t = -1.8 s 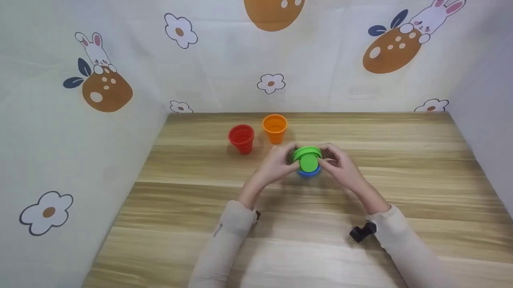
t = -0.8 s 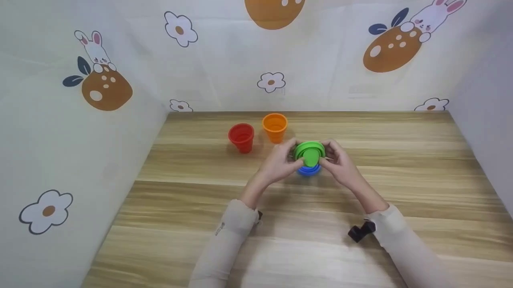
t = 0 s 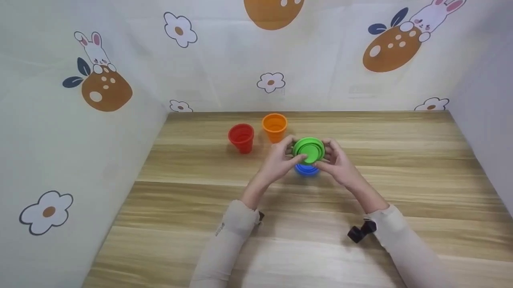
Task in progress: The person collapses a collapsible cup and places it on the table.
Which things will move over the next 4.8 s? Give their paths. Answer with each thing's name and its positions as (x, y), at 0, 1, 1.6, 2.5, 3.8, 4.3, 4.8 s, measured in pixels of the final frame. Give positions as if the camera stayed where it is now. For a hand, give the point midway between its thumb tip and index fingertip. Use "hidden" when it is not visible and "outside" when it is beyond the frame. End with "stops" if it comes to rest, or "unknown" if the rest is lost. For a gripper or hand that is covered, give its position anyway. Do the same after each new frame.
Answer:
green collapsible cup: (309, 150) (305, 149) (303, 152) (305, 151) (293, 154) (285, 158) (281, 166)
left hand: (302, 152) (297, 149) (296, 155) (294, 153) (280, 155) (275, 158) (270, 167)
right hand: (311, 156) (311, 154) (311, 150) (313, 149) (297, 155) (288, 160) (283, 167)

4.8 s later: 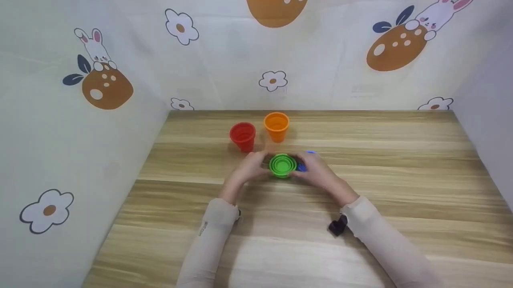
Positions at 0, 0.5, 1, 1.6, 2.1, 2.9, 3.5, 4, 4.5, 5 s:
orange collapsible cup: (277, 126) (277, 126) (277, 126) (277, 126) (277, 126) (277, 126) (277, 127) (280, 128) (285, 126) (287, 129)
left hand: (271, 167) (270, 170) (269, 164) (267, 151) (268, 142) (270, 136) (272, 135) (272, 136) (275, 134) (276, 133)
right hand: (285, 166) (285, 169) (287, 166) (291, 156) (290, 147) (285, 136) (284, 135) (287, 136) (292, 132) (295, 134)

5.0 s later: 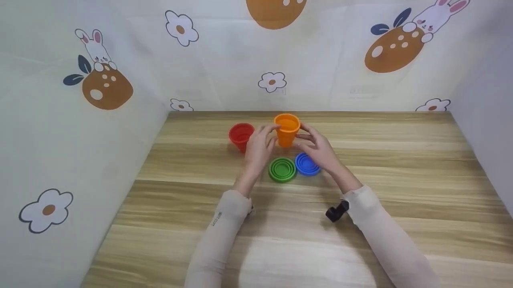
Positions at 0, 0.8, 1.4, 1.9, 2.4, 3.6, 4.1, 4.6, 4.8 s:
orange collapsible cup: (286, 130) (296, 138) (299, 153) (299, 161) stops
left hand: (275, 133) (283, 139) (287, 147) (290, 155) (290, 155) (291, 152) (295, 157) (293, 155) (292, 154)
right hand: (294, 135) (300, 139) (302, 150) (303, 155) stops

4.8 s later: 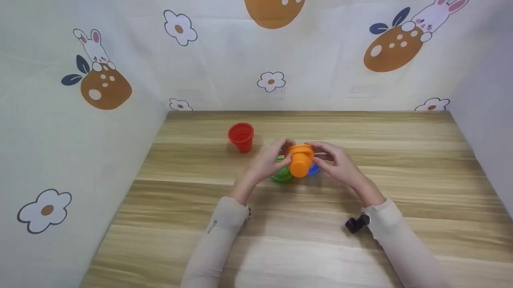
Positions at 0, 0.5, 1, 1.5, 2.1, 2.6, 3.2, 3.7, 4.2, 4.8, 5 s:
orange collapsible cup: (301, 160) (302, 159) (305, 161) (305, 162) (304, 157) (307, 156) (308, 160) (304, 153) stops

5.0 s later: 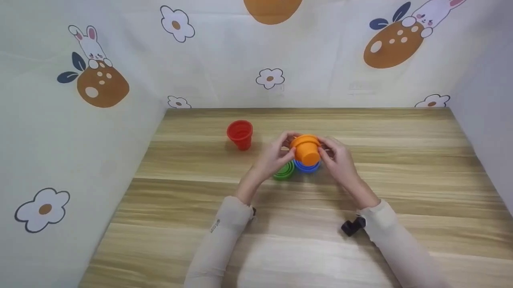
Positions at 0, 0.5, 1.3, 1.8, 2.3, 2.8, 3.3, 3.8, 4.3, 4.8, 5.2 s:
left hand: (296, 145) (295, 151) (296, 159) (294, 155) (297, 157) (293, 150) (294, 150) (298, 153) (296, 149) (300, 151) (302, 151)
right hand: (312, 146) (309, 151) (306, 158) (309, 155) stops

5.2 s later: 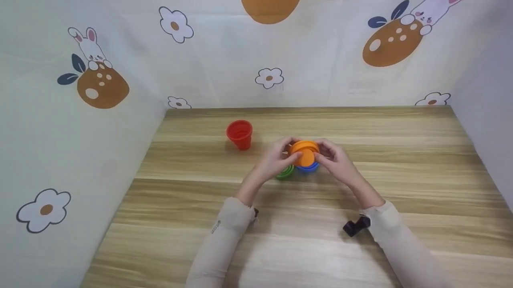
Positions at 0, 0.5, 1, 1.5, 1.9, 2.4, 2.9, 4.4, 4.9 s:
orange collapsible cup: (305, 153) (305, 151) (303, 148) (307, 148) (303, 146) (304, 148) (306, 141) (288, 142) (288, 144)
left hand: (301, 151) (300, 148) (297, 146) (301, 147) (296, 146) (295, 149) (292, 143) (277, 143) (277, 146)
right hand: (307, 152) (308, 155) (305, 153) (310, 149) (308, 146) (306, 147) (308, 142) (289, 143) (290, 143)

